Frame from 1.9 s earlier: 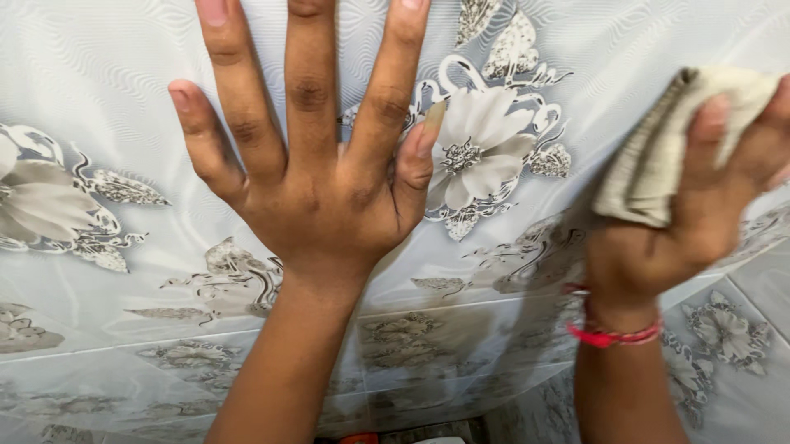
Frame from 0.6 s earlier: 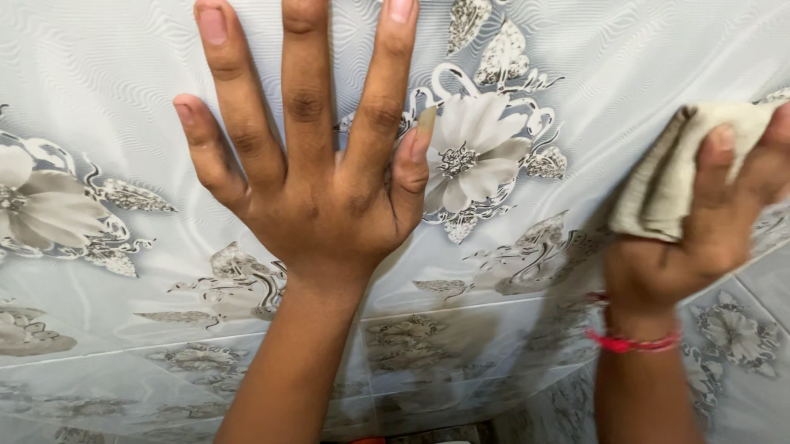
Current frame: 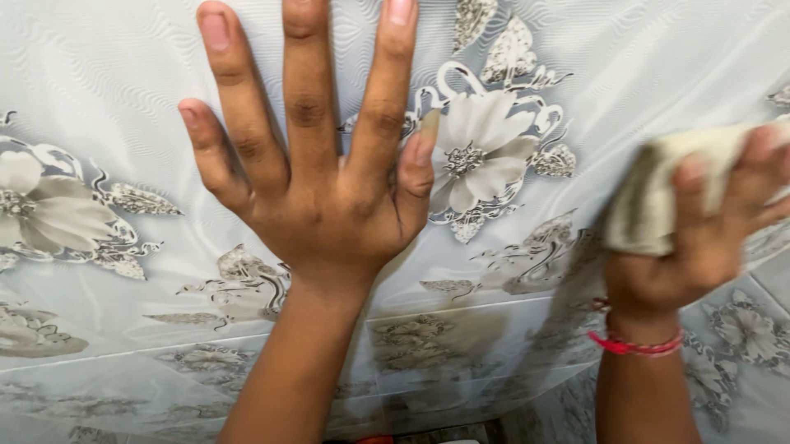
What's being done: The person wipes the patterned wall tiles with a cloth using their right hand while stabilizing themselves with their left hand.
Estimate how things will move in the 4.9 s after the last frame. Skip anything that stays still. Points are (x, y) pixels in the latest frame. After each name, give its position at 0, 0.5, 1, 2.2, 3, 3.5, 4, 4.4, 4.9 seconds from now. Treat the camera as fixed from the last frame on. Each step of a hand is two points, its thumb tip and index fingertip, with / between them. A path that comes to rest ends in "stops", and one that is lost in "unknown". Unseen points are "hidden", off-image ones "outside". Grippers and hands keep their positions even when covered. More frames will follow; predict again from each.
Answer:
folded cream cloth: (685, 185) (549, 243) (583, 202) (687, 197) (653, 188) (614, 234) (553, 248) (615, 225) (587, 254)
left hand: (415, 137)/(398, 11) (414, 137)/(404, 11) (408, 142)/(396, 17) (434, 247)/(412, 195) (431, 253)/(405, 199) (435, 257)/(408, 203) stops
right hand: (631, 184)/(665, 161) (506, 251)/(511, 231) (543, 210)/(562, 184) (630, 200)/(668, 170) (609, 199)/(647, 168) (556, 233)/(567, 221) (507, 256)/(513, 241) (562, 228)/(582, 205) (539, 256)/(550, 239)

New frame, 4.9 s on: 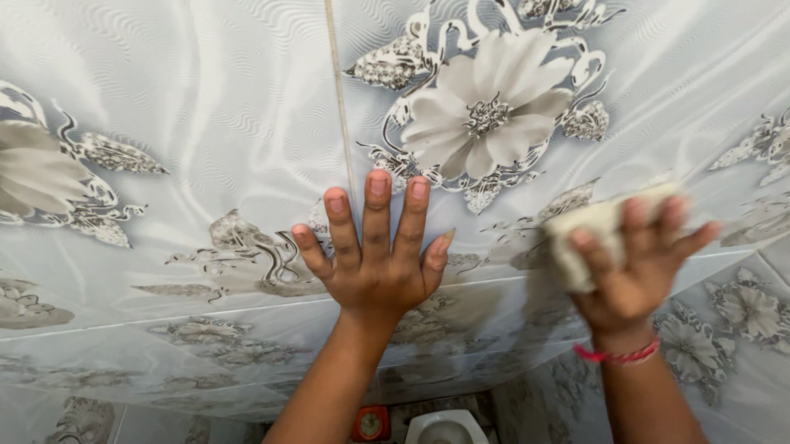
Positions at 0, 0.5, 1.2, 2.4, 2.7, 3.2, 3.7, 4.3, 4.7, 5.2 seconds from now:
folded cream cloth: (609, 232) (547, 254) (540, 238) (640, 188) (528, 248) (541, 249) (657, 212) (595, 244) (562, 253) (670, 231)
left hand: (443, 234)/(418, 178) (443, 234)/(415, 180) (440, 235)/(413, 180) (440, 240)/(423, 184) (439, 240)/(422, 181) (443, 241)/(426, 183) (442, 247)/(425, 185) (433, 267)/(426, 218) (427, 278)/(420, 234) (428, 279)/(423, 237)
right hand: (555, 234)/(569, 216) (509, 259)/(513, 246) (491, 246)/(490, 232) (592, 194)/(613, 172) (491, 255)/(488, 246) (517, 245)/(532, 233) (609, 216)/(639, 202) (541, 249)/(562, 235) (521, 253)/(541, 247) (605, 238)/(640, 227)

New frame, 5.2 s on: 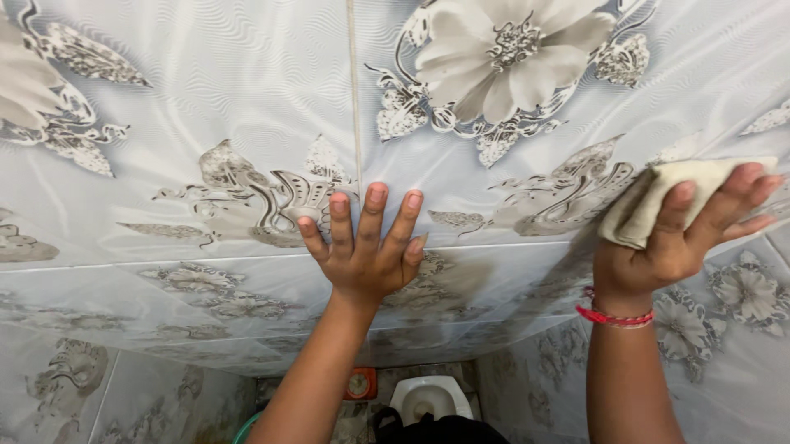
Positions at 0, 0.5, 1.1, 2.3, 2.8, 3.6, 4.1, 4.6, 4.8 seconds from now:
folded cream cloth: (679, 197) (506, 253) (452, 259) (580, 206) (453, 241) (535, 224) (479, 233) (586, 196) (561, 192)
left hand: (419, 237)/(417, 190) (417, 239)/(414, 193) (417, 248)/(410, 192) (388, 285)/(357, 228) (389, 287)/(372, 223) (390, 265)/(379, 214) (383, 259)/(371, 210) (388, 259)/(379, 208) (389, 253)/(381, 204)
right hand: (607, 205)/(649, 191) (474, 260)/(470, 251) (436, 264)/(429, 249) (511, 222)/(521, 198) (423, 252)/(414, 238) (479, 234)/(488, 213) (454, 250)/(444, 239) (538, 205)/(547, 190) (527, 206)/(533, 184)

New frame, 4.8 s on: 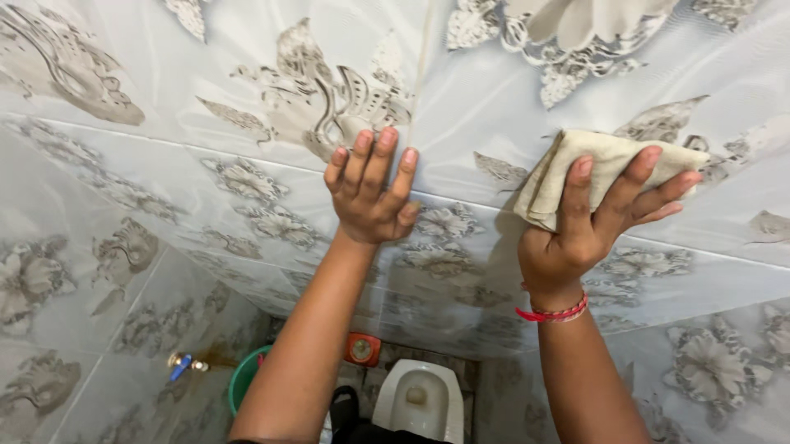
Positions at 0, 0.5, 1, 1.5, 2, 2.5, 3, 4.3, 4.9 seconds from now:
folded cream cloth: (601, 176) (469, 216) (470, 167) (561, 134) (441, 115) outside outside (443, 154) (466, 209)
left hand: (412, 199)/(415, 150) (398, 211)/(405, 151) (374, 232)/(390, 164) (375, 227)/(391, 161) (315, 196)/(318, 152) outside outside (281, 44)/outside (342, 173)/(356, 121)
right hand: (561, 188)/(574, 159) (450, 218)/(435, 203) (457, 189)/(445, 154) (537, 142)/(554, 108) (417, 110)/(397, 76) outside outside (420, 164)/(399, 134) (451, 209)/(449, 194)

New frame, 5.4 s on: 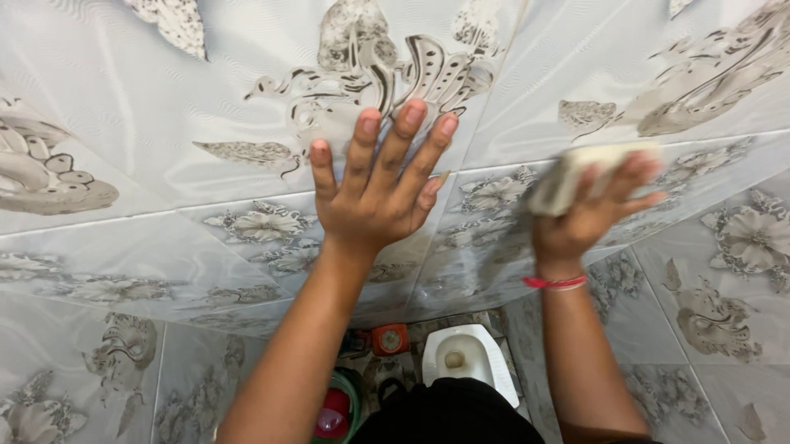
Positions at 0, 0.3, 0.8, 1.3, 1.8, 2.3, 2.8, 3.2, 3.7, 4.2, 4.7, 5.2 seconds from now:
folded cream cloth: (592, 175) (569, 177) (587, 185) (476, 206) (622, 173) (507, 194) (540, 189) (569, 189) (485, 208) (621, 185) (470, 222) (599, 183)
left hand: (431, 175)/(445, 119) (431, 188)/(443, 132) (436, 190)/(446, 132) (437, 189)/(444, 133) (429, 191)/(440, 132) (423, 188)/(440, 130) (428, 191)/(441, 133) stops
right hand: (557, 176)/(589, 164) (546, 181)/(578, 166) (550, 187)/(569, 177) (457, 211)/(456, 195) (591, 170)/(631, 154) (478, 202)/(477, 192) (520, 196)/(535, 181) (542, 195)/(562, 177) (452, 220)/(454, 210) (585, 186)/(616, 175) (447, 232)/(442, 221) (573, 190)/(616, 173)

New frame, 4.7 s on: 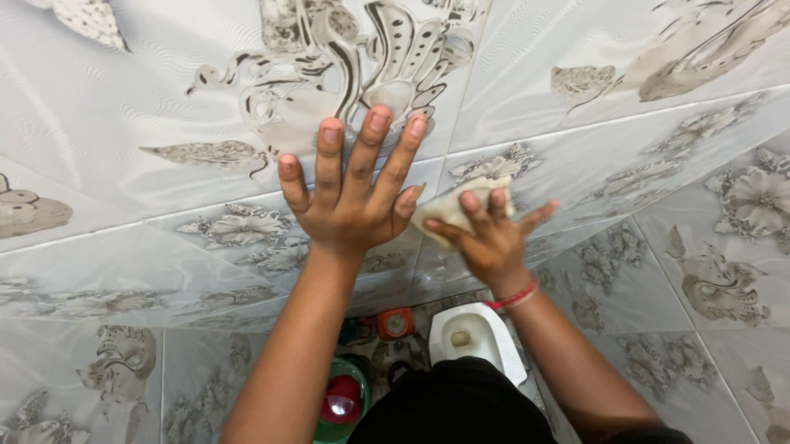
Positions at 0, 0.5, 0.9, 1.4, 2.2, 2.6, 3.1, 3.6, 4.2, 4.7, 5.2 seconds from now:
folded cream cloth: (463, 210) (601, 158) (486, 202) (604, 171) (601, 185) (486, 222) (582, 191) (717, 145) (576, 195) (554, 210) (574, 207)
left hand: (410, 188)/(417, 119) (410, 187)/(417, 116) (408, 190)/(415, 122) (410, 193)/(416, 126) (453, 223)/(442, 175) (452, 234)/(445, 182) (462, 233)/(458, 188) (454, 231)/(450, 185) (440, 224)/(439, 182) (447, 229)/(444, 183) (453, 221)/(453, 180)
right hand: (440, 221)/(432, 210) (574, 167)/(619, 145) (456, 215)/(458, 206) (574, 179)/(625, 165) (574, 190)/(624, 179) (463, 236)/(464, 224) (564, 210)/(606, 183) (669, 149)/(724, 126) (554, 204)/(562, 189) (534, 217)/(561, 197) (553, 220)/(566, 197)

